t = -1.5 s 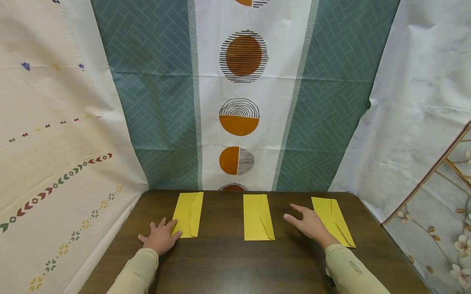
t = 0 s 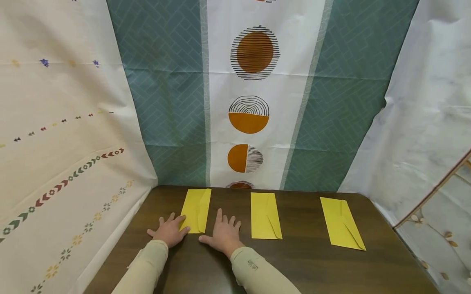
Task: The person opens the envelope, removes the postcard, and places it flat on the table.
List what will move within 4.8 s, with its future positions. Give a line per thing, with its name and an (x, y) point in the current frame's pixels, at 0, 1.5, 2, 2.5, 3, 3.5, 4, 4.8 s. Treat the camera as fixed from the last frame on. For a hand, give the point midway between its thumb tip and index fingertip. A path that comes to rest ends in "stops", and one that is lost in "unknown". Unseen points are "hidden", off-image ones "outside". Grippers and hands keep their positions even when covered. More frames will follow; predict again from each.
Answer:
left hand: (184, 223) (185, 223) (184, 223) (184, 224) (184, 223) (186, 222) (197, 217) (196, 217)

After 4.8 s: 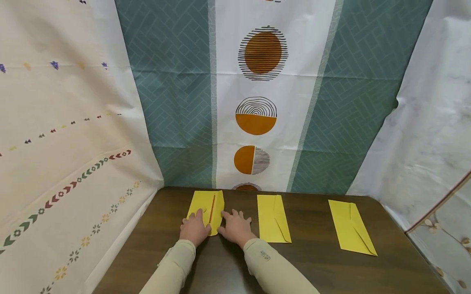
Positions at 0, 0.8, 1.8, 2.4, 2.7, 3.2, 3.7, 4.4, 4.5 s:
red postcard: (212, 208) (212, 208) (212, 206) (219, 213) (218, 214) (219, 214) (227, 214) (233, 214) (232, 214)
left hand: (203, 219) (199, 216) (200, 217) (204, 225) (208, 228) stops
right hand: (217, 218) (213, 210) (209, 214) (230, 216) (230, 213) (224, 214) (232, 218) stops

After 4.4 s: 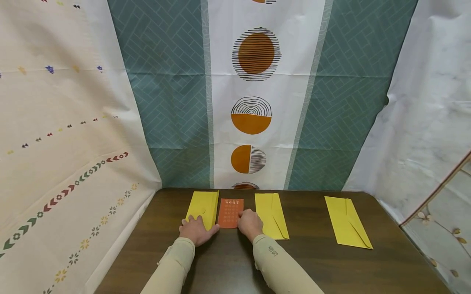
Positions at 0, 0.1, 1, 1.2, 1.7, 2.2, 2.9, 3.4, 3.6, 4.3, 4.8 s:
yellow envelope: (271, 216) (271, 216) (271, 216) (271, 216) (271, 216) (271, 216) (271, 216) (259, 216) (254, 217) stops
left hand: (206, 224) (207, 224) (206, 223) (205, 222) (218, 217) (239, 218) (262, 229) (255, 229) (252, 229) stops
right hand: (236, 217) (234, 218) (231, 218) (234, 217) (275, 206) (294, 204) (280, 216) (265, 220) (260, 221) (262, 219) (273, 219)

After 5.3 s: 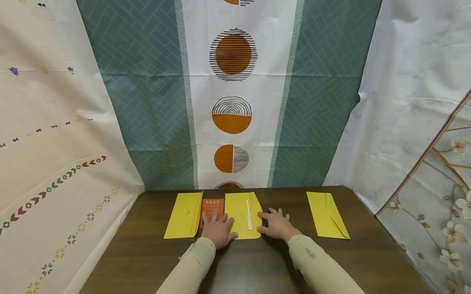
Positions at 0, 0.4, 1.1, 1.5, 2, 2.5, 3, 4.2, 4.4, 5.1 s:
white postcard with red design: (249, 214) (249, 214) (249, 214) (249, 214) (249, 214) (249, 214) (249, 212) (252, 212) (253, 213) (260, 211)
left hand: (233, 228) (233, 228) (244, 224) (244, 225) (244, 226) (243, 226) (243, 224) (244, 228) (244, 228) (250, 230)

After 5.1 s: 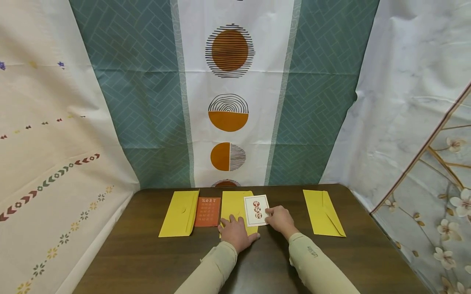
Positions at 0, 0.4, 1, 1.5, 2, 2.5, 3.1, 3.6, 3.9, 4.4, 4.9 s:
yellow envelope: (322, 212) (322, 212) (322, 212) (322, 212) (322, 212) (322, 212) (322, 212) (322, 212) (309, 213) (290, 215) (290, 215)
white postcard with red design: (257, 210) (262, 210) (268, 209) (266, 210) (261, 211) stops
left hand: (247, 229) (248, 229) (247, 226) (246, 224) (248, 229) (248, 228) (268, 234) (283, 252) (286, 251) (289, 252) (290, 253)
right hand: (265, 216) (270, 215) (276, 215) (274, 216) (267, 219) (269, 216) (314, 217) (334, 219) (320, 221) (301, 226) (300, 225)

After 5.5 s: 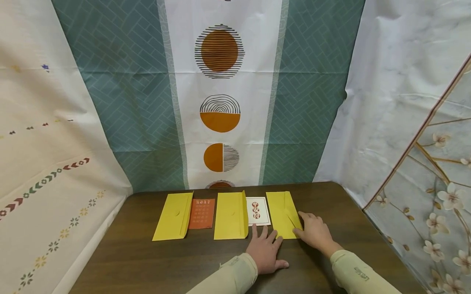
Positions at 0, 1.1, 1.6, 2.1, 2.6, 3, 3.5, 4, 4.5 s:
right hand: (295, 222) (306, 219) (297, 219) (292, 212) (294, 217) stops

